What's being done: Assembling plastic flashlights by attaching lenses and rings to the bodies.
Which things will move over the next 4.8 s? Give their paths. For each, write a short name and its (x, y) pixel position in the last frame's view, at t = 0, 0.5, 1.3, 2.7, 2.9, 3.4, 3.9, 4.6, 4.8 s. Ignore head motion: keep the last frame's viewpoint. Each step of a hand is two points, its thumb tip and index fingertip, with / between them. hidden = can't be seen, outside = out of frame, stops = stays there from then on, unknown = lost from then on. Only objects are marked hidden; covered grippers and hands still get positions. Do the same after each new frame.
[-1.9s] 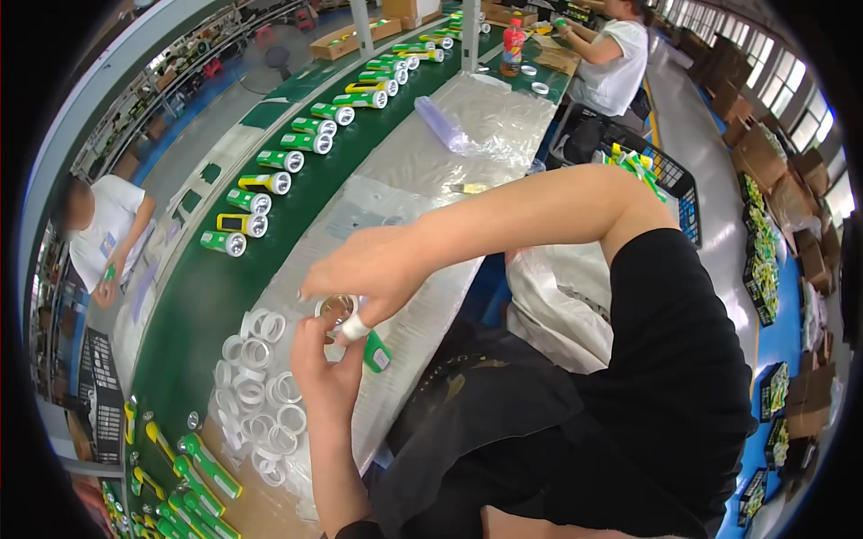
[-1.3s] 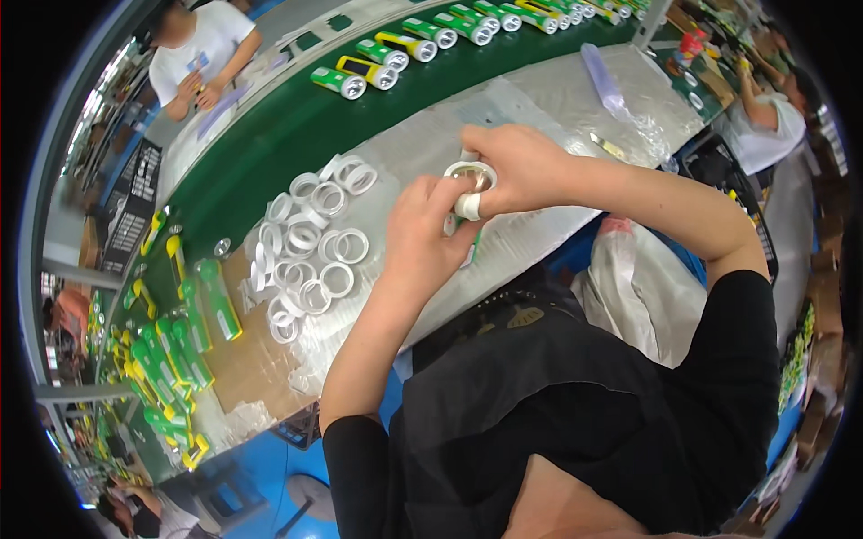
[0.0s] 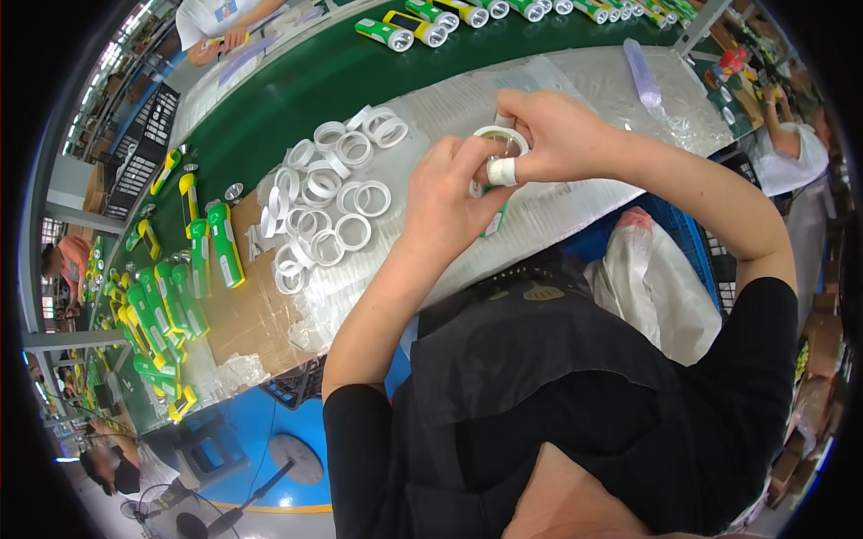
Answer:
green and yellow flashlight: (494, 199) (494, 195) (480, 215) (362, 47) stops
white plastic ring: (500, 147) (500, 141) (460, 186) (366, 60) stops
green and yellow flashlight: (225, 244) (225, 244) (225, 244) (225, 244) (222, 229) (319, 194) (491, 254) (534, 229) (548, 230)
left hand: (507, 179)/(502, 152) (510, 177)/(502, 145) (497, 198)/(484, 138) (324, 84)/(310, 72) (240, 216)/(211, 205) (347, 209)/(293, 178) (487, 194)/(496, 161) (475, 184)/(454, 142) (477, 190)/(459, 148)
right hand: (498, 169)/(516, 128) (498, 169)/(518, 121) (462, 262)/(453, 234) (476, 144)/(470, 113) (451, 160)/(441, 142) (354, 187)/(348, 157) (485, 278)/(452, 220) (532, 207)/(508, 191) (551, 209)/(524, 192)

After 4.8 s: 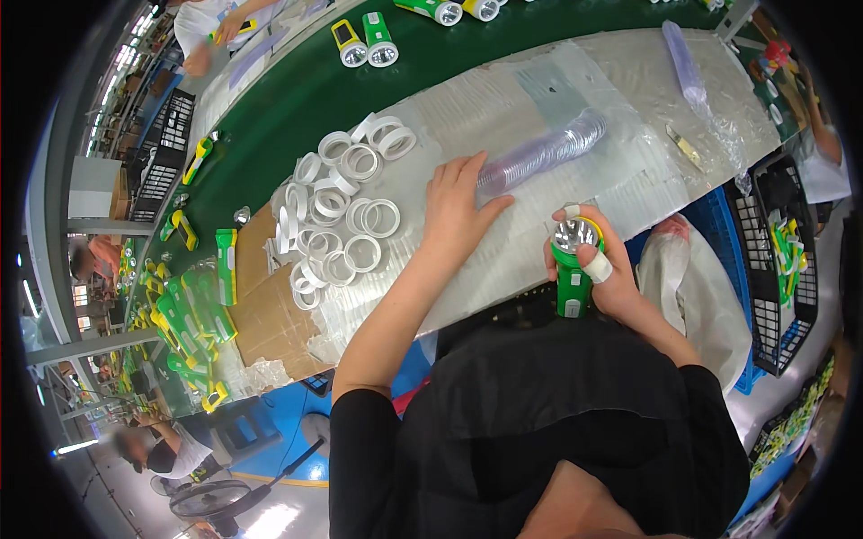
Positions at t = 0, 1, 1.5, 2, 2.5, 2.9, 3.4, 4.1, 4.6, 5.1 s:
green and yellow flashlight: (574, 265) (510, 293) (515, 294) (364, 498) hidden hidden hidden hidden hidden hidden
clear round lens: hidden (293, 368) (155, 389) (103, 429) hidden (63, 415) (69, 409) (69, 415) (68, 395) (90, 462)
left hand: (504, 200)/(482, 154) (330, 372)/(249, 373) (183, 367)/(121, 404) unknown
right hand: (579, 243)/(553, 212) (525, 256)/(493, 215) (514, 259)/(491, 214) (460, 296)/(296, 194) unknown

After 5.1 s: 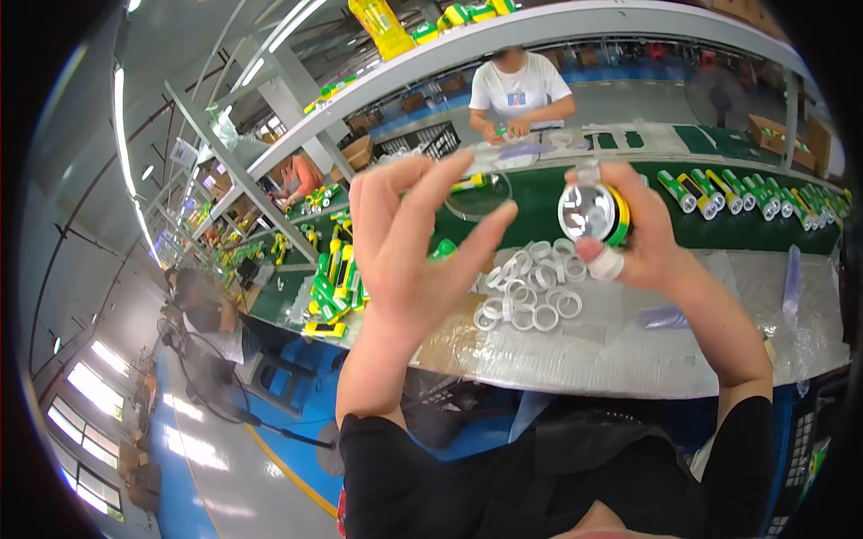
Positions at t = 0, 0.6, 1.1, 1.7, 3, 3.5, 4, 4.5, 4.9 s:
green and yellow flashlight: (600, 214) (623, 262) (620, 250) (623, 334) (619, 301) (617, 312) (622, 313) (632, 316) (630, 314)
clear round lens: (479, 193) (491, 205) (508, 216) (618, 306) (621, 284) (619, 292) (626, 287) (648, 288) (647, 281)
white plastic ring: hidden hidden hidden hidden (547, 314) (602, 280) (625, 289) (647, 291) (647, 282)
left hand: (484, 207)/(461, 157) (492, 227)/(478, 167) (526, 240)/(501, 181) (613, 318)/(624, 289) (558, 325)/(557, 298) (603, 308)/(605, 282) (614, 317)/(622, 287) (646, 316)/(643, 288) (648, 309)/(646, 281)
right hand: (573, 253)/(578, 175) (592, 310)/(598, 207) (595, 286)/(605, 205) (621, 311)/(612, 293) (615, 286)/(610, 274) (604, 301)/(607, 275) (625, 310)/(630, 278) (666, 301)/(650, 284) (640, 288)/(659, 265)

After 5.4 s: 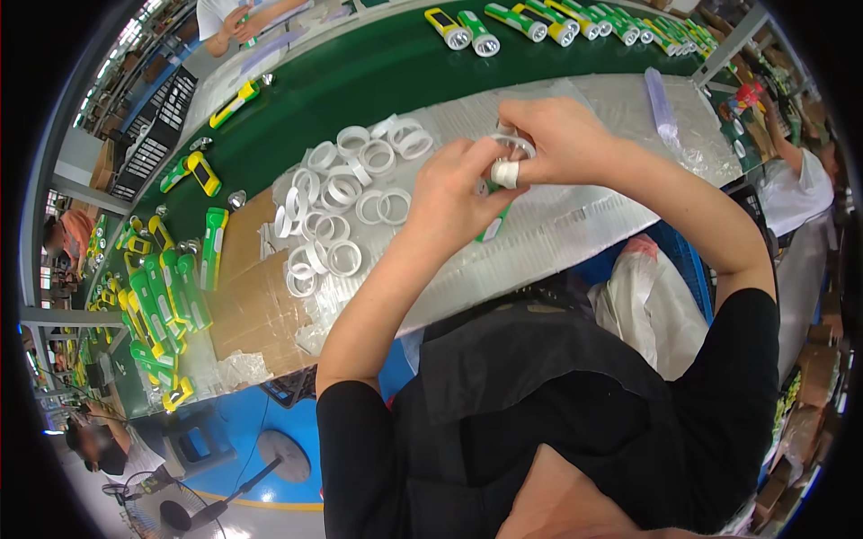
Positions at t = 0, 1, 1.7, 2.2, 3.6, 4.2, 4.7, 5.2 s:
green and yellow flashlight: (496, 205) (475, 46) (526, 37) stops
white plastic ring: (510, 154) (522, 46) (542, 48) stops
green and yellow flashlight: (213, 248) (202, 229) (245, 196) (515, 276) (500, 287) (464, 225) (471, 231) (495, 237)
clear round lens: hidden hidden hidden hidden (477, 248) (455, 202) (457, 203) (496, 194)
white plastic ring: (394, 206) (394, 206) (394, 206) (394, 206) (394, 206) (381, 184) (436, 196) (497, 195)
left hand: (515, 190)/(508, 156) (238, 208)/(204, 191) (273, 199)/(246, 187) (444, 161)/(480, 167) (480, 248)/(495, 217) (396, 205)/(374, 169) (445, 232)/(437, 197) (503, 234)/(496, 192)
right hand: (500, 175)/(515, 137) (521, 41)/(524, 43) (404, 137)/(395, 133) (498, 258)/(474, 231) (483, 236)/(465, 221) (451, 213)/(432, 191) (452, 219)/(425, 184) (519, 218)/(500, 179)

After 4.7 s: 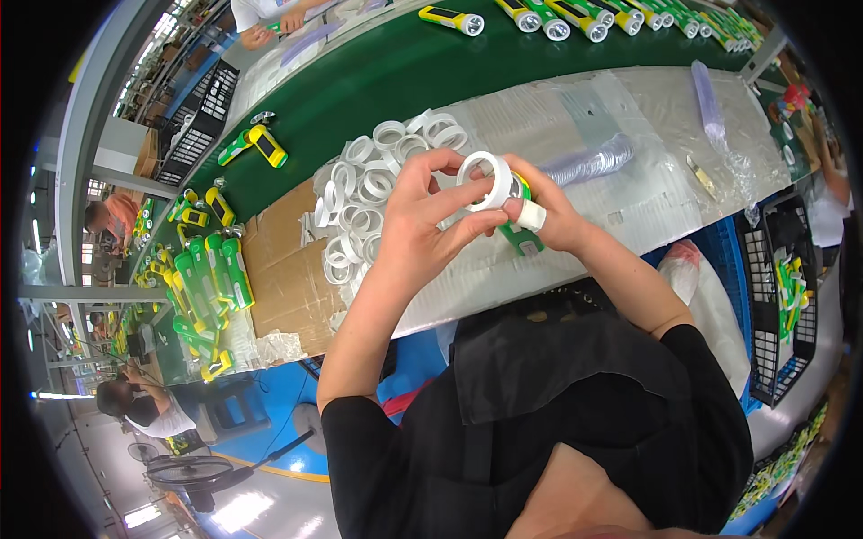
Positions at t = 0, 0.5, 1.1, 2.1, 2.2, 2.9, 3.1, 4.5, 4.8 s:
green and yellow flashlight: (516, 220) (539, 223) (546, 226) (545, 226) (548, 225) (543, 224) (539, 225) (472, 58) (468, 43)
clear round lens: (506, 190) (547, 186) (564, 180) (564, 178) (565, 174) (558, 179) (548, 178) (476, 71) (474, 70)
white plastic ring: (484, 182) (546, 185) (564, 179) (564, 179) (566, 173) (558, 180) (548, 175) (476, 70) (474, 69)
green and yellow flashlight: (268, 146) (268, 146) (268, 146) (268, 146) (268, 146) (268, 146) (268, 146) (288, 129) (328, 104)
left hand: (493, 219)/(485, 183) (551, 224)/(545, 181) (562, 213)/(559, 178) (563, 205)/(562, 172) (569, 207)/(568, 171) (556, 212)/(559, 176) (551, 211)/(550, 174) (315, 131)/(294, 123) (329, 117)/(322, 104)
right hand: (500, 206)/(474, 169) (568, 208)/(549, 167) (569, 197)/(583, 167) (553, 210)/(576, 160) (561, 188)/(595, 150) (555, 208)/(580, 159) (557, 198)/(588, 159) (481, 46)/(458, 45) (413, 88)/(416, 77)

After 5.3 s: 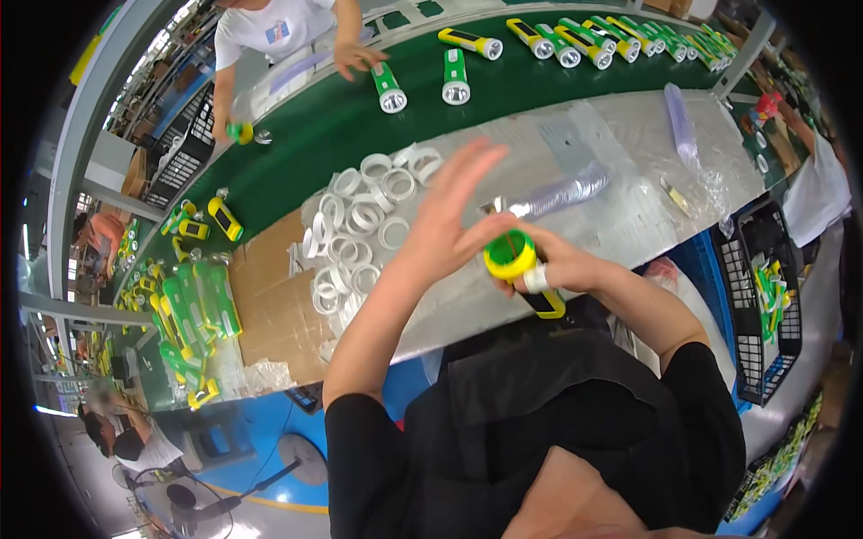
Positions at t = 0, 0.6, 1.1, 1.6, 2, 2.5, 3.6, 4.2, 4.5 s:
green and yellow flashlight: (526, 272) (548, 309) (566, 290) (534, 311) (503, 267) (502, 237) (517, 247) (525, 245) (524, 245)
clear round lens: hidden hidden (495, 214) (516, 279) (499, 239) (500, 205) (522, 206) (532, 192) (532, 189)
white plastic ring: (395, 233) (395, 233) (395, 233) (395, 233) (419, 244) (447, 257) (522, 208) (532, 193) (532, 190)
left hand: (507, 204)/(500, 152) (555, 304)/(564, 245) (512, 228)/(504, 189) (511, 292)/(523, 260) (426, 247)/(420, 222) (431, 239)/(427, 236) (521, 245)/(517, 205) (540, 231)/(537, 196) (534, 228)/(530, 195)
right hand: (517, 283)/(489, 247) (519, 285)/(509, 253) (559, 263)/(538, 243) (512, 291)/(496, 269) (497, 253)/(475, 225) (497, 216)/(480, 189) (536, 225)/(522, 179) (557, 216)/(565, 176) (543, 209)/(557, 171)

